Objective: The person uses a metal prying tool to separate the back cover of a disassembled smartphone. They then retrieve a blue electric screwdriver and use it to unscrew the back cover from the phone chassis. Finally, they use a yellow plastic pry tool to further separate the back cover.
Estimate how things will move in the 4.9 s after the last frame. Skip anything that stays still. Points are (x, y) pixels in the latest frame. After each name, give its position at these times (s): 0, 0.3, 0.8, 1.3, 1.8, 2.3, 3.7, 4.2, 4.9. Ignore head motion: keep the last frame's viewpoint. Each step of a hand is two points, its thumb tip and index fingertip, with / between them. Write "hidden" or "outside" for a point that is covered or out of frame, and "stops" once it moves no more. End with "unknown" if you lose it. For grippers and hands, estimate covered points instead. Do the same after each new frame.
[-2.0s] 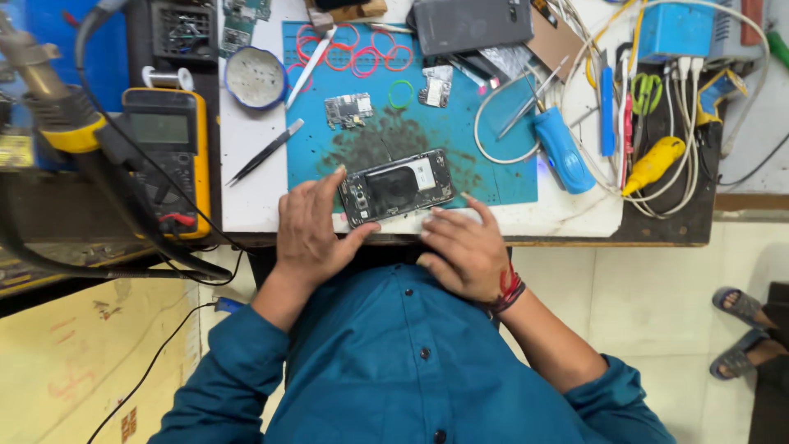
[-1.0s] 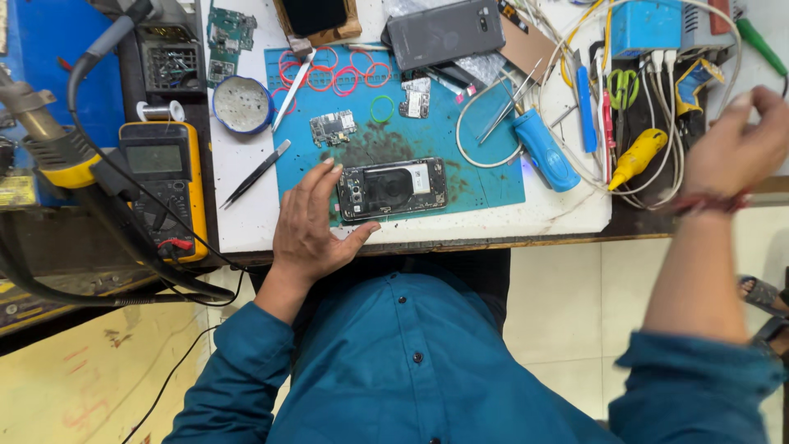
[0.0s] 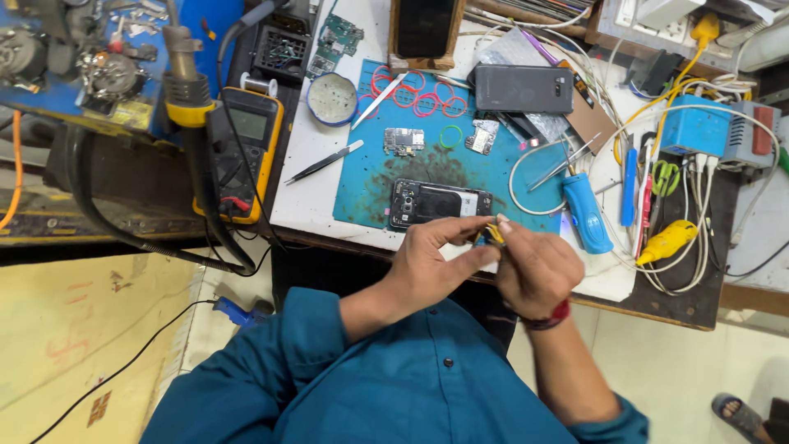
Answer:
yellow and blue glue tube: (489, 234) (466, 230) (481, 259) (495, 205) (425, 174) (426, 171) (521, 216) (516, 246) (510, 210)
left hand: (483, 250)/(484, 220) (464, 239)/(477, 217) (444, 260)/(463, 241) (404, 235)/(412, 223) (433, 268)/(425, 259) (432, 271)/(423, 261) stops
right hand: (513, 238)/(511, 226) (471, 249)/(473, 219) (485, 260)/(467, 247) (480, 214)/(485, 194) (418, 183)/(420, 172) (422, 179)/(430, 170) (516, 216)/(525, 215) (512, 245)/(518, 244) (501, 207)/(513, 207)

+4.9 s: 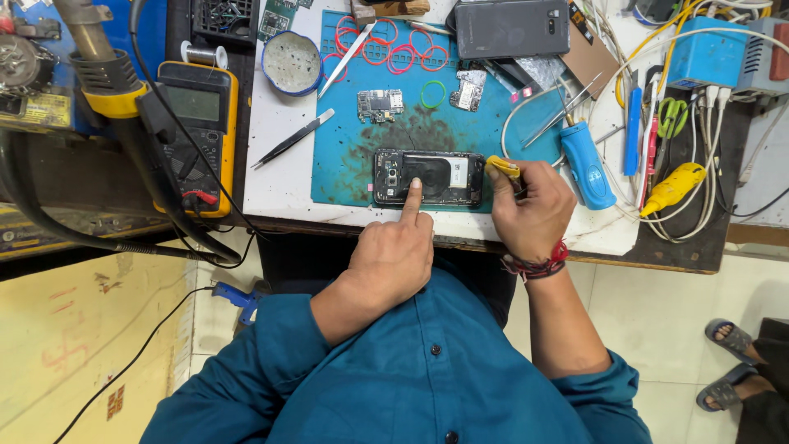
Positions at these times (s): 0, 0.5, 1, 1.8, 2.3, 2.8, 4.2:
yellow and blue glue tube: (503, 169) (504, 202) (473, 186) (379, 168) (383, 212) (415, 218) (509, 205)
left hand: (424, 241)/(412, 236) (425, 242)/(411, 238) (418, 227)/(405, 222) (390, 210)/(366, 197) (382, 215)/(364, 201) (380, 211)/(359, 207) (379, 208)/(359, 207)
right hand: (492, 167)/(506, 166) (492, 199)/(505, 199) (459, 187)/(470, 181) (396, 182)/(385, 171) (400, 222)/(388, 209) (416, 221)/(418, 214) (498, 201)/(509, 203)

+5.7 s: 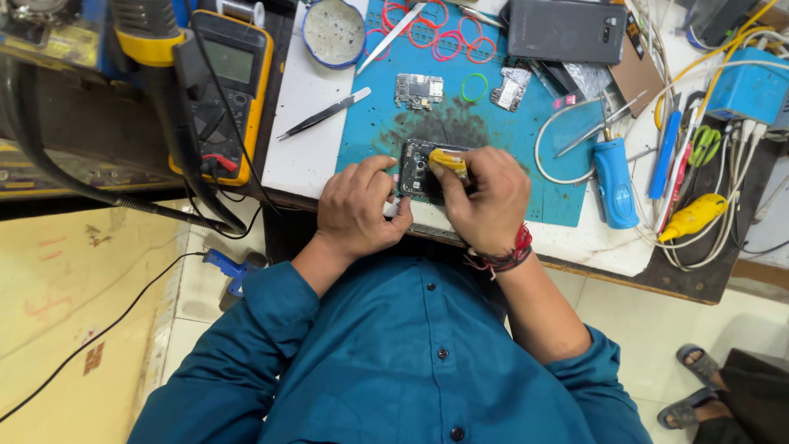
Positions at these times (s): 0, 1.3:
yellow and blue glue tube: (449, 162) (441, 197)
right hand: (441, 165)/(454, 164) (435, 198)/(444, 195)

